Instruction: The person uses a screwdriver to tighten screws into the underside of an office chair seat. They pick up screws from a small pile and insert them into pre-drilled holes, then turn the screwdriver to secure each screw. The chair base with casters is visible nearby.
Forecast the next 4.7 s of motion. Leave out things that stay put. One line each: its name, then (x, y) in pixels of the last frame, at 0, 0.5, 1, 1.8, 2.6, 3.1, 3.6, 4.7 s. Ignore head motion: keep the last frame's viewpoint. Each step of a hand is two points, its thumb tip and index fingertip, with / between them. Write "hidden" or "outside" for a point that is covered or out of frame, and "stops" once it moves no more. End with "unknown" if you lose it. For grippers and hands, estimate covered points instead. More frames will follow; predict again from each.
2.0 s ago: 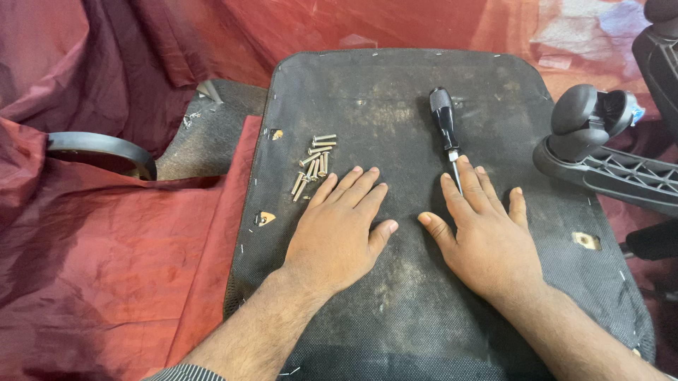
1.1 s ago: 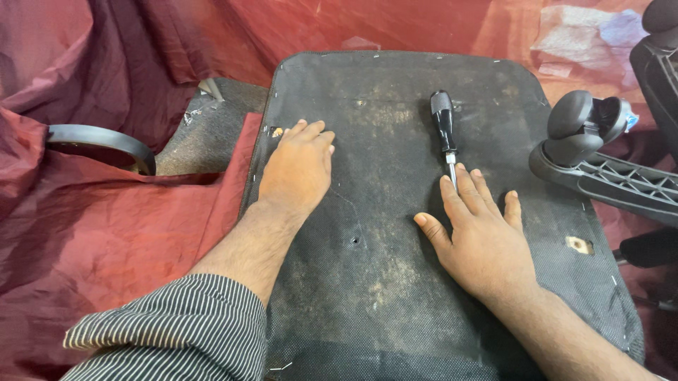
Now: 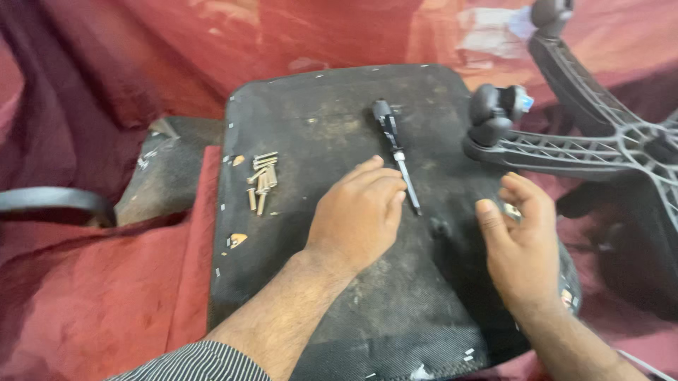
pile of silver screws: (263, 180) (263, 180) (263, 180) hidden hidden (347, 191) (343, 204) (343, 204)
left hand: (399, 196)/(401, 188) (440, 197)/(430, 196) (401, 178)/(398, 182) (263, 153)/(263, 145) (350, 192)/(340, 159) (335, 168)/(336, 157) (343, 179)/(335, 173) (239, 156)/(239, 145)
right hand: (483, 206)/(509, 182) (501, 233)/(493, 241) (522, 234)/(480, 229) (397, 205)/(412, 189) (393, 214)/(418, 178) (405, 212)/(434, 181) (398, 216)/(422, 187) (396, 220)/(418, 193)

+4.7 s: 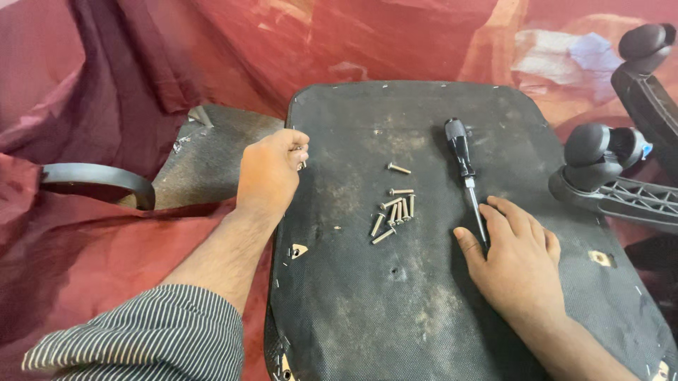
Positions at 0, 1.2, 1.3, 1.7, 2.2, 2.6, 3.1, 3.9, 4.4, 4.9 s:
black-handled screwdriver: (465, 167) (465, 167) (465, 167) (465, 167) (465, 167) (465, 167) (465, 167) (375, 44) (306, 65) (300, 71)
right hand: (460, 235)/(485, 209) (457, 234)/(482, 209) (459, 233)/(483, 208) (459, 235)/(483, 208) (461, 233)/(484, 208) (461, 232)/(485, 207) (461, 230)/(486, 208) (364, 113)/(367, 107) (307, 114)/(310, 111) (305, 119)/(308, 115)

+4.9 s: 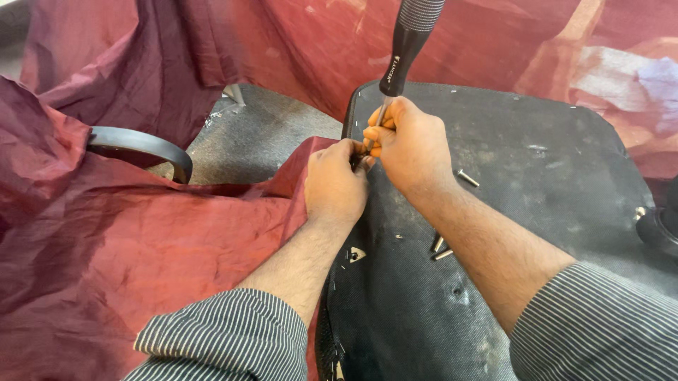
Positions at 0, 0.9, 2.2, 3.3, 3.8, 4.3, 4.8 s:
black-handled screwdriver: (395, 76) (402, 74) (391, 63) (391, 60) (394, 68) (398, 65) (377, 74)
right hand: (374, 125)/(377, 121) (378, 108)/(412, 61) (374, 69)/outside (379, 93)/outside (384, 92)/outside (372, 96)/outside (362, 132)/(387, 63)

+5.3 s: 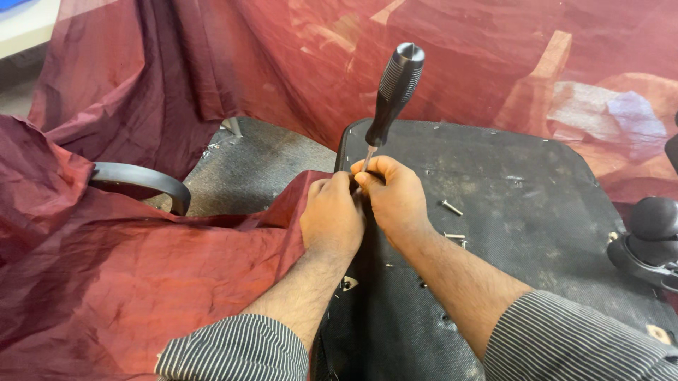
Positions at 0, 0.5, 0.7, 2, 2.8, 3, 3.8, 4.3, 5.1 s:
black-handled screwdriver: (385, 116) (364, 113) (360, 119) (389, 115) (380, 118) (383, 125) (392, 123) (392, 120) (373, 121)

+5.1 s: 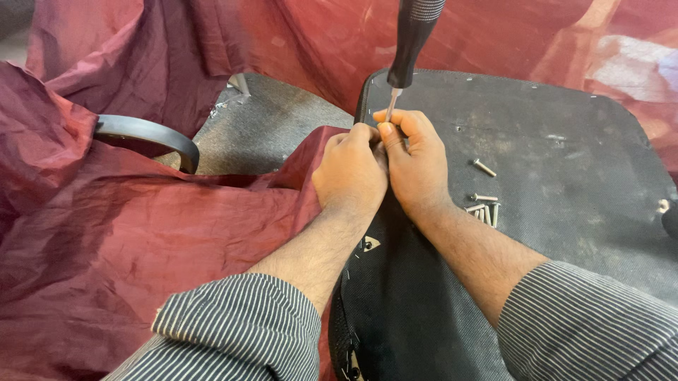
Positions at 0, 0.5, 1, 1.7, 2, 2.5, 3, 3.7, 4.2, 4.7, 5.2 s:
black-handled screwdriver: (404, 64) (436, 65) (429, 63) (407, 64) (414, 63) (420, 65) (410, 63) (417, 67) (417, 64) (403, 63) (402, 66)

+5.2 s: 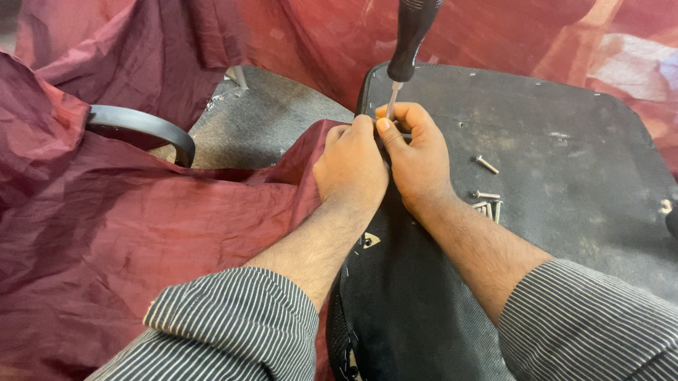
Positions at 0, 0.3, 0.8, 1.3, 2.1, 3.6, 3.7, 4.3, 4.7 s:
black-handled screwdriver: (404, 59) (427, 59) (415, 57) (417, 60) (419, 53) (413, 62) (413, 61) (397, 59) (401, 66)

